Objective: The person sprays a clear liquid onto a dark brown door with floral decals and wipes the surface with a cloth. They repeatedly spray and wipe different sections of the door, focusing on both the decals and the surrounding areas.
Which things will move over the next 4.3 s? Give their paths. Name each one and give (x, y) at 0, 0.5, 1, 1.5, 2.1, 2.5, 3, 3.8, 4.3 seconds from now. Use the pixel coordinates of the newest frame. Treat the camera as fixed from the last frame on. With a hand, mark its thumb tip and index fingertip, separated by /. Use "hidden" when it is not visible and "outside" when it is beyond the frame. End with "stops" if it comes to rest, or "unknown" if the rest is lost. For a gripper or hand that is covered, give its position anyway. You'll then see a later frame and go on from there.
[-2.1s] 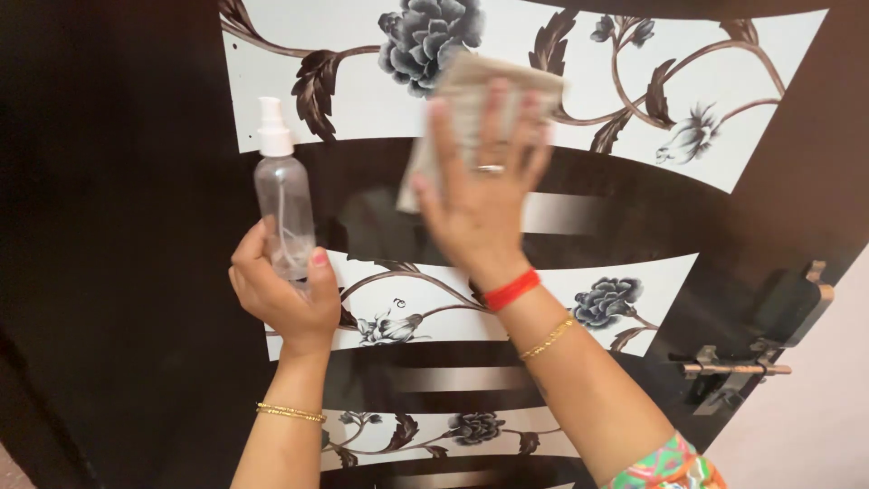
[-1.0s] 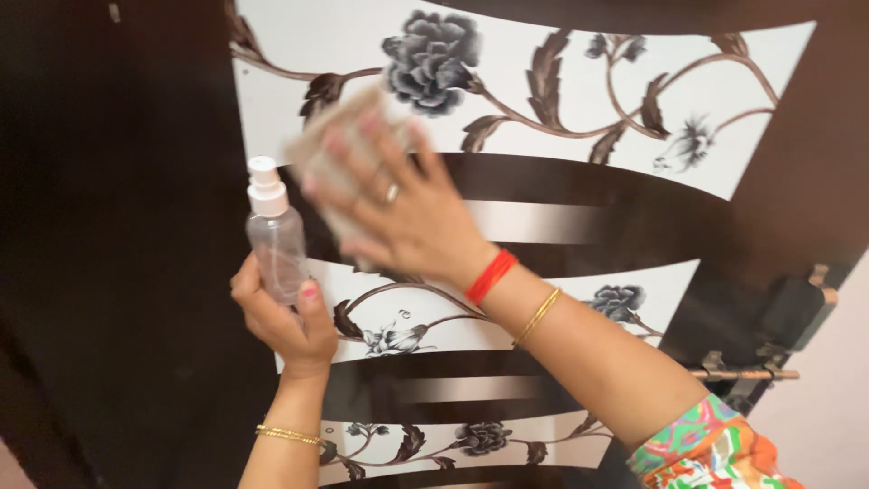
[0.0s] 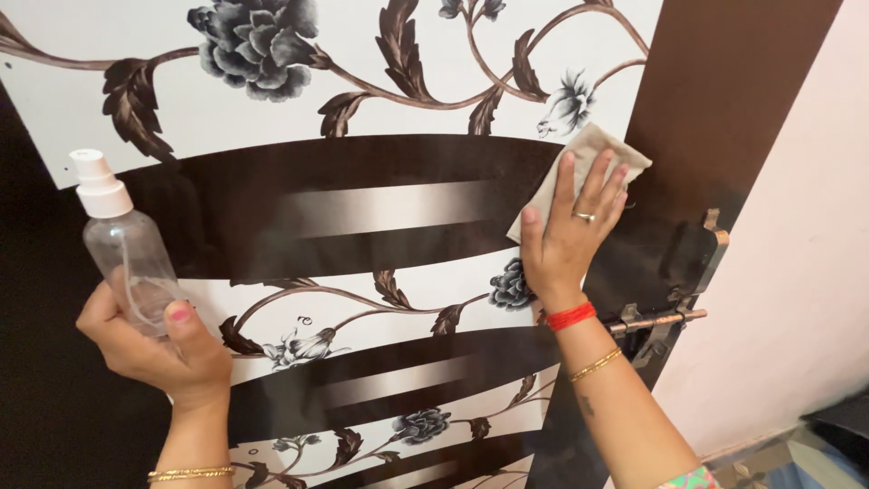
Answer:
clear spray bottle with white nozzle: (128, 251) (124, 250) (138, 255) (172, 261) (263, 378) (314, 368) (290, 349) (304, 355) (303, 364)
folded beige cloth: (578, 187) (464, 182) (273, 250) (530, 252) (546, 274) (424, 315) (481, 304) (523, 266) (489, 290)
left hand: (177, 308)/(139, 290) (175, 305)/(137, 290) (184, 308)/(148, 292) (209, 316)/(171, 303) (294, 423)/(277, 400) (339, 423)/(320, 393) (319, 382)/(275, 376) (323, 394)/(283, 386) (325, 406)/(290, 396)
right hand: (526, 205)/(567, 155) (403, 219)/(425, 154) (267, 323)/(240, 269) (476, 275)/(501, 229) (505, 289)/(548, 247) (411, 340)/(407, 298) (461, 326)/(476, 282) (469, 284)/(517, 245) (439, 318)/(468, 273)

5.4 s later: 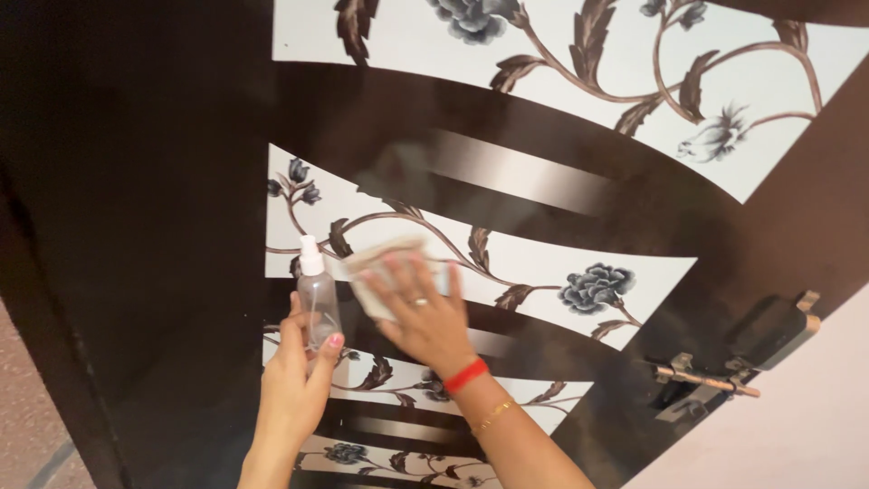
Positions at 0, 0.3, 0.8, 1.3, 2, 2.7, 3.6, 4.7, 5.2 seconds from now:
clear spray bottle with white nozzle: (318, 295) (311, 299) (298, 304) (298, 320) (337, 319) (360, 335) (334, 332) (592, 346) (600, 357)
folded beige cloth: (390, 276) (435, 189) (286, 201) (409, 266) (413, 289) (622, 327) (625, 346) (589, 317) (552, 337)
left hand: (336, 337)/(313, 320) (332, 335)/(313, 319) (328, 343)/(316, 328) (324, 357)/(308, 336) (359, 364)/(345, 340) (377, 357)/(363, 336) (422, 372)/(411, 347) (578, 365)/(576, 328) (561, 371)/(583, 332)
right hand: (380, 311)/(370, 263) (387, 227)/(403, 174) (293, 255)/(260, 203) (382, 293)/(387, 245) (394, 324)/(392, 280) (574, 322)/(627, 305) (586, 335)/(635, 321) (583, 365)/(595, 334) (585, 367)/(599, 350)

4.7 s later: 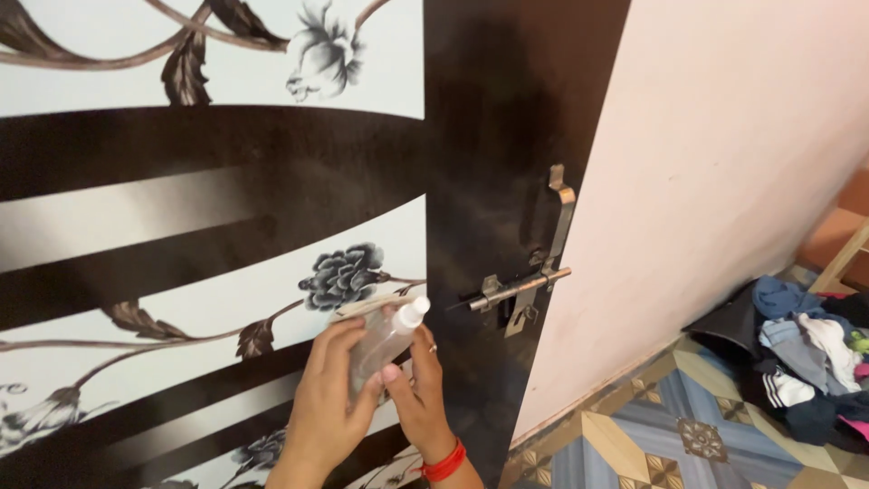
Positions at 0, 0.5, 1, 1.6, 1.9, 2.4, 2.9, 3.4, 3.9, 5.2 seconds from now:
clear spray bottle with white nozzle: (384, 342) (413, 338) (444, 316) (449, 322) (448, 333) (450, 338) (466, 323) stops
folded beige cloth: (373, 310) (337, 360) (241, 363) (103, 460) (264, 377) (118, 390) (131, 391) (304, 314) (102, 363) outside
left hand: (377, 374)/(360, 333) (367, 388)/(363, 336) (292, 387)/(261, 344) (182, 432)/(127, 421) (321, 399)/(274, 360) (213, 389)/(143, 356) (244, 379)/(158, 352) (358, 344)/(341, 295) (223, 358)/(131, 321) outside
right hand: (386, 366)/(390, 323) (398, 361)/(412, 328) (444, 340)/(456, 317) (444, 348)/(457, 328) (442, 358)/(455, 329) (442, 361)/(456, 330) (448, 347)/(473, 309) (453, 351)/(475, 315) stops

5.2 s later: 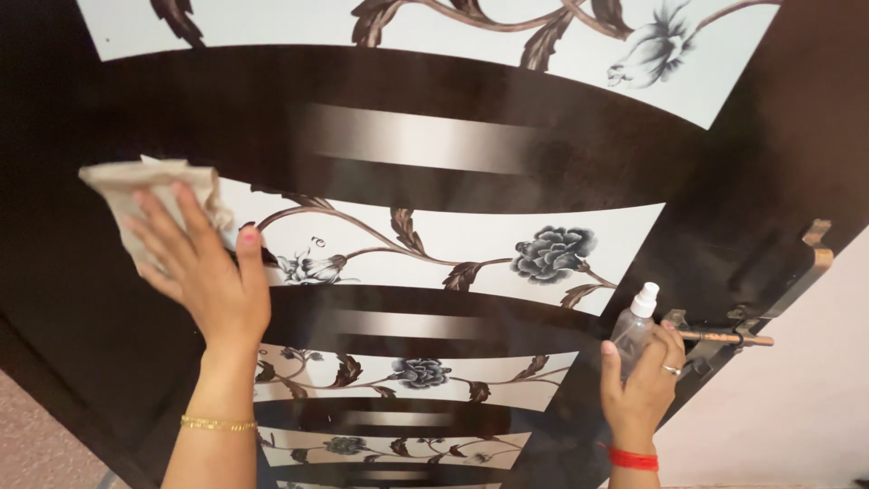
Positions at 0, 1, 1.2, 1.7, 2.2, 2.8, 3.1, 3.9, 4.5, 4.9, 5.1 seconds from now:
folded beige cloth: (160, 211) (351, 261) (235, 244) (367, 244) (537, 237) (466, 283) (382, 279) (461, 298) (265, 294) (227, 296) (313, 290)
left hand: (255, 228)/(182, 185) (401, 304)/(376, 249) (323, 276)/(261, 228) (440, 283)/(391, 229) (580, 289)/(582, 234) (506, 322)/(500, 274) (438, 313)/(397, 265) (497, 340)/(505, 299) (334, 324)/(288, 280) (329, 317)/(240, 283) (398, 329)/(323, 279)

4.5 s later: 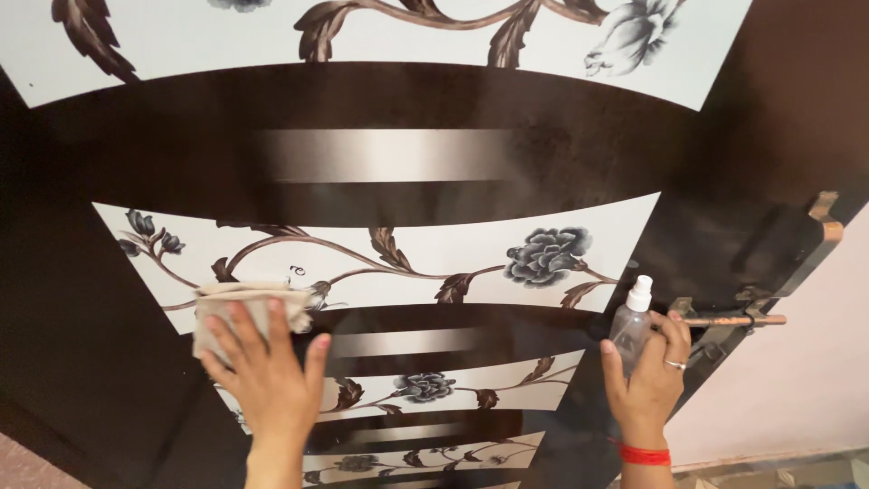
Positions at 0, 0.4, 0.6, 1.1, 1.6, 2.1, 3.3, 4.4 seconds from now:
clear spray bottle with white nozzle: (630, 326) (627, 323) (625, 321) (627, 321) (630, 321) (629, 323) (632, 326) (654, 318)
folded beige cloth: (251, 316) (211, 324) (298, 308) (517, 292) (436, 233) (146, 246) (520, 286) (295, 163)
left hand: (324, 339)/(273, 300) (318, 334)/(225, 309) (390, 338)/(308, 296) (557, 349)/(556, 293) (490, 276)/(471, 220) (250, 261)/(159, 227) (546, 334)/(560, 290) (396, 213)/(330, 139)
right hand: (605, 340)/(641, 327) (604, 338)/(639, 330) (603, 338)/(636, 329) (607, 340)/(642, 323) (610, 338)/(642, 327) (607, 340)/(637, 335) (614, 345)/(644, 332) (630, 337)/(666, 323)

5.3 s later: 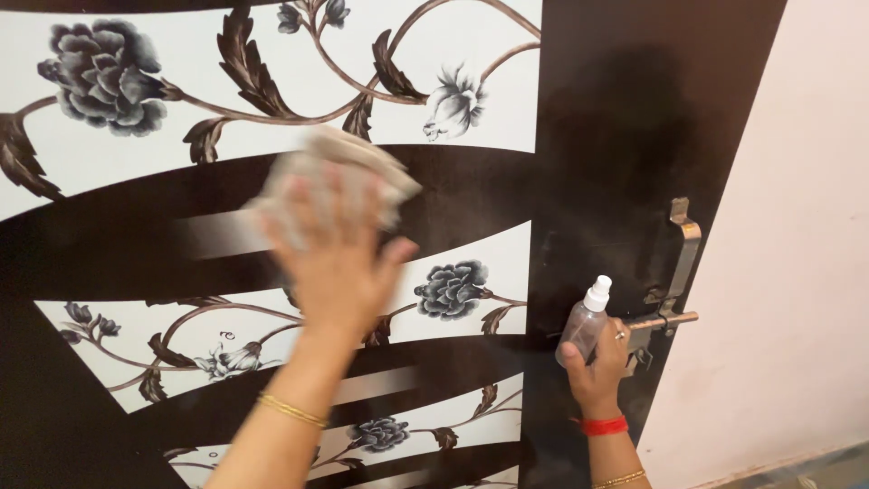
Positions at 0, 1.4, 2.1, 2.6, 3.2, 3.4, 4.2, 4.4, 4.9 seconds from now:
folded beige cloth: (334, 193) (635, 75) (659, 53) (630, 230) (580, 233) (580, 286) (524, 250) (533, 297) (372, 48)
left hand: (410, 242)/(361, 173) (649, 167)/(689, 98) (680, 143)/(721, 66) (615, 288)/(661, 237) (579, 300)/(618, 246) (561, 334)/(600, 299) (536, 311)/(564, 256) (530, 349)/(566, 303) (465, 113)/(446, 28)

